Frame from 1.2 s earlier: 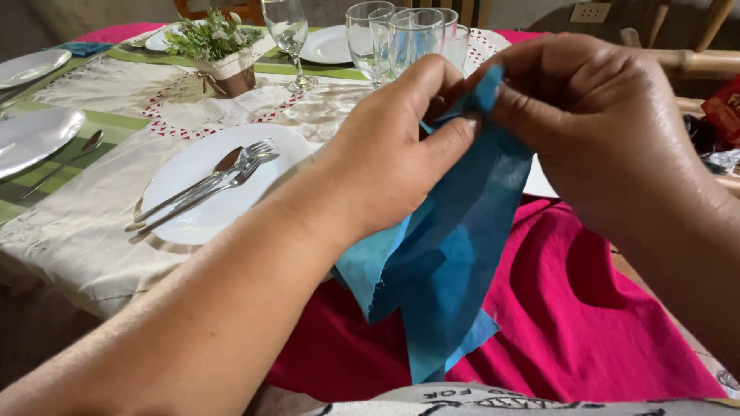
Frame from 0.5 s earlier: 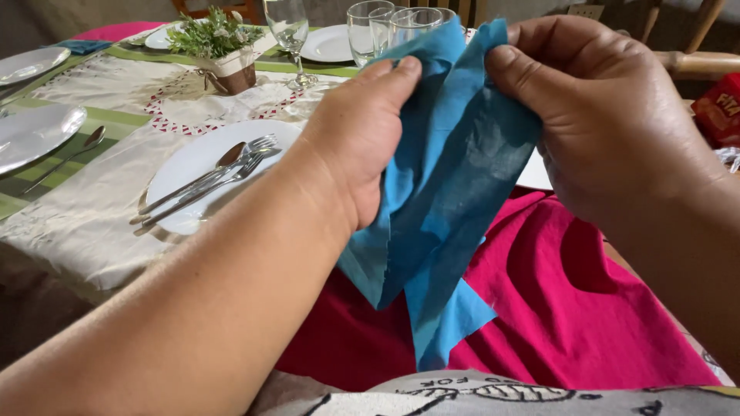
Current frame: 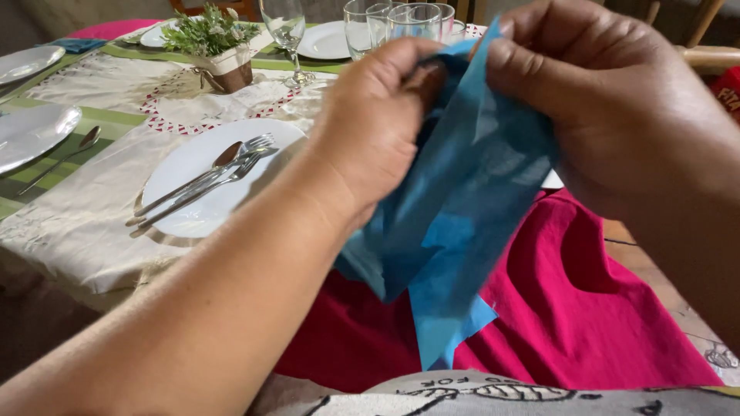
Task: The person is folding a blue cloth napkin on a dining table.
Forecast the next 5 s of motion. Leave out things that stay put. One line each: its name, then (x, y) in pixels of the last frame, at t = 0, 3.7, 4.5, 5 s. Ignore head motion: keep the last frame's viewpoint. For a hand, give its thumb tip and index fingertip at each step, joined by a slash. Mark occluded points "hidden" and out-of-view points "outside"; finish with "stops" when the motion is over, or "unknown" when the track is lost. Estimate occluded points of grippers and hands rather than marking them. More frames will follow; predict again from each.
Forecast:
blue cloth napkin: (453, 191) (350, 105) (385, 106) (616, 172)
left hand: (438, 67)/(458, 53) outside outside outside

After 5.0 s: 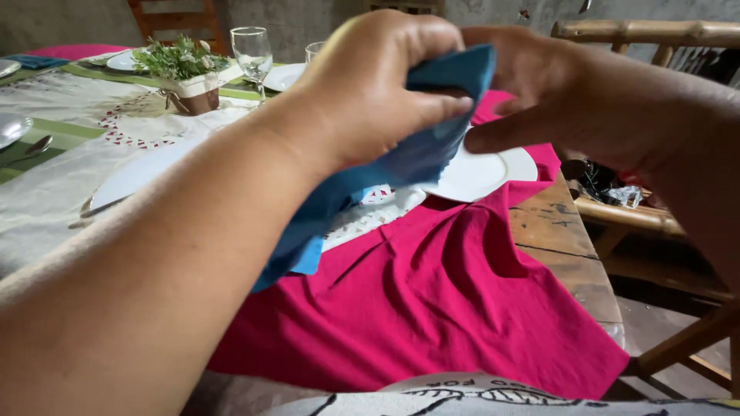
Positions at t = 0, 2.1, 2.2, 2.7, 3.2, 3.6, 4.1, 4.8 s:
blue cloth napkin: (387, 156) (461, 197) (476, 234) (506, 253) (504, 257) (492, 268) (497, 272) (468, 205)
left hand: (461, 106)/(449, 80) (337, 130)/(313, 136) (323, 182)/(295, 188) (332, 284)/(282, 275) (317, 280)/(292, 278) (343, 237)/(339, 259) (394, 260)/(388, 271) (286, 143)/(301, 154)
right hand: (466, 152)/(437, 64) (642, 75)/(647, 85) (587, 95)/(600, 104) (581, 116)/(580, 136) (584, 129)/(578, 147) (578, 133)/(570, 154) (570, 134)/(564, 153) (595, 120)/(589, 134)

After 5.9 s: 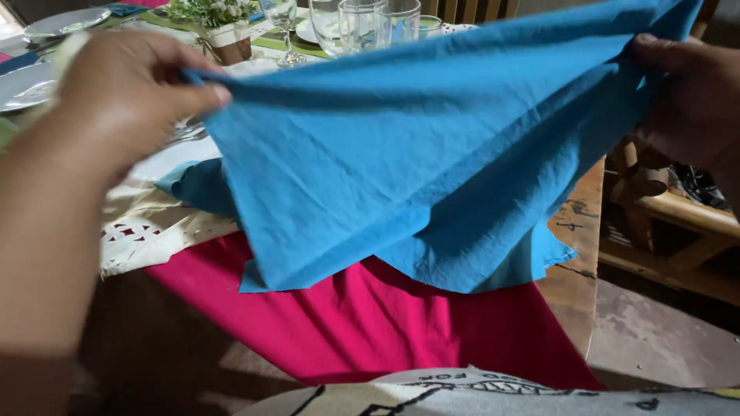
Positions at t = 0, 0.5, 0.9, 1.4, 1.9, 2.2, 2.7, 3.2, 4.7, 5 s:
blue cloth napkin: (422, 150) (382, 145) (408, 242) (389, 249) (362, 240) (360, 212) (357, 213) (365, 203) (367, 217) (372, 219)
left hand: (221, 102)/(215, 76) (113, 124)/(126, 124) (182, 134)/(211, 146) (264, 186)/(270, 184) (239, 204)/(234, 200) (227, 186)/(227, 175) (243, 248)/(258, 225) (267, 256)/(264, 220) (399, 306)/(383, 282) (398, 310)/(386, 285)

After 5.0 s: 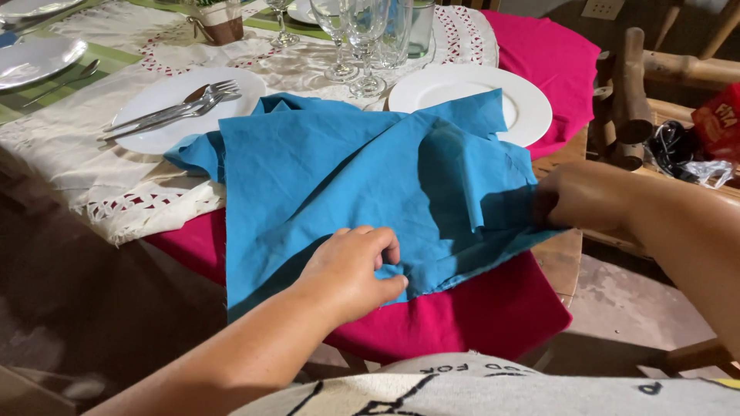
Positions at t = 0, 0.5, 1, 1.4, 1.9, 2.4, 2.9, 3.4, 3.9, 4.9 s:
blue cloth napkin: (370, 202) (368, 195) (369, 194) (367, 196) (360, 194) (371, 202) (390, 204) (387, 205) (389, 206) (399, 223)
left hand: (403, 290)/(389, 266) (408, 301)/(388, 272) (399, 287)/(388, 270) (389, 280)/(383, 274) (446, 251)/(432, 226) (450, 254)/(432, 245) (425, 271)/(422, 254) (417, 271)/(413, 242) (400, 214)/(394, 212) (381, 255)/(373, 236)
right hand: (550, 217)/(538, 212) (486, 213)/(511, 201) (486, 208)/(495, 202) (500, 214)/(507, 208) (480, 197)/(503, 185) (485, 176)/(483, 183) (538, 213)/(533, 207) (549, 195)/(538, 198) (547, 202)/(542, 204) (458, 230)/(468, 184)

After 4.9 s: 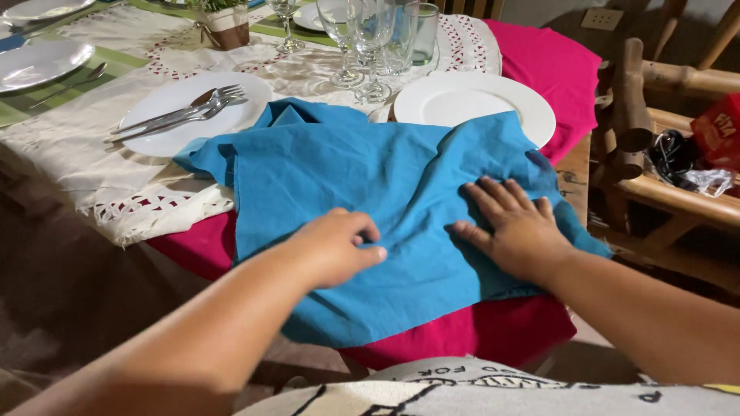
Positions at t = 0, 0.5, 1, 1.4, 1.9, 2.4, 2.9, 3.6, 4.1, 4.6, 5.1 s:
blue cloth napkin: (399, 225) (393, 225) (392, 219) (408, 225) (408, 231) (393, 193) (381, 135) (458, 150) (447, 121) (441, 143) (461, 183)
left hand: (381, 257)/(373, 238) (308, 199)/(293, 189) (263, 163)/(224, 154) (242, 128)/(230, 134) (252, 119)/(242, 125) (188, 45)/(192, 51) outside outside (426, 5)/outside (331, 128)/(329, 105) (396, 125)/(402, 122)
right hand: (457, 232)/(467, 187) (452, 222)/(463, 181) (511, 152)/(551, 130) (543, 146)/(559, 138) (507, 125)/(534, 99) (552, 53)/(544, 64) outside outside outside outside (533, 29)/(529, 19)

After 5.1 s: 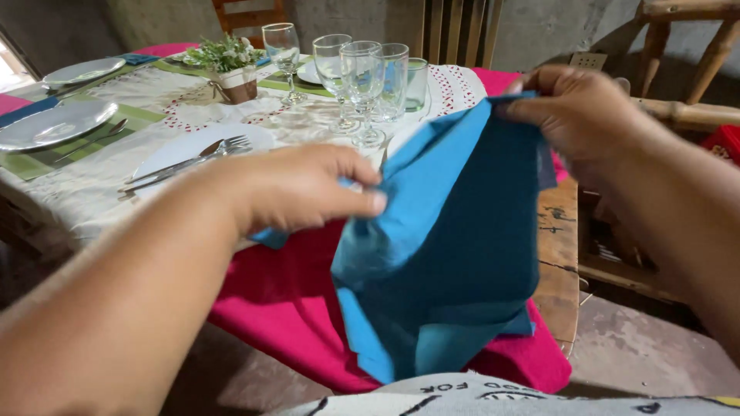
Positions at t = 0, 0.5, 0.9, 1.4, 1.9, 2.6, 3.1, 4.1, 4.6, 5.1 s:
blue cloth napkin: (445, 243) (464, 268) (441, 230) (422, 240) (371, 110) (381, 181) (396, 242) (397, 251) (395, 244) (379, 198)
left hand: (381, 197)/(390, 191) (465, 224)/(420, 214) (393, 87)/(395, 106) (328, 151)/(308, 130) (298, 63)/(293, 43) (319, 188)/(296, 170) (327, 297)/(328, 284) (351, 238)/(346, 227) (366, 235)/(358, 185) (292, 248)/(299, 218)
right hand: (505, 111)/(501, 102) (513, 104)/(515, 99) (524, 104)/(526, 97) (503, 93)/(509, 86) (491, 98)/(483, 99) (476, 161)/(473, 160) (488, 299)/(488, 288) (406, 301)/(388, 237) (388, 241)/(383, 229) (383, 127)/(390, 124)

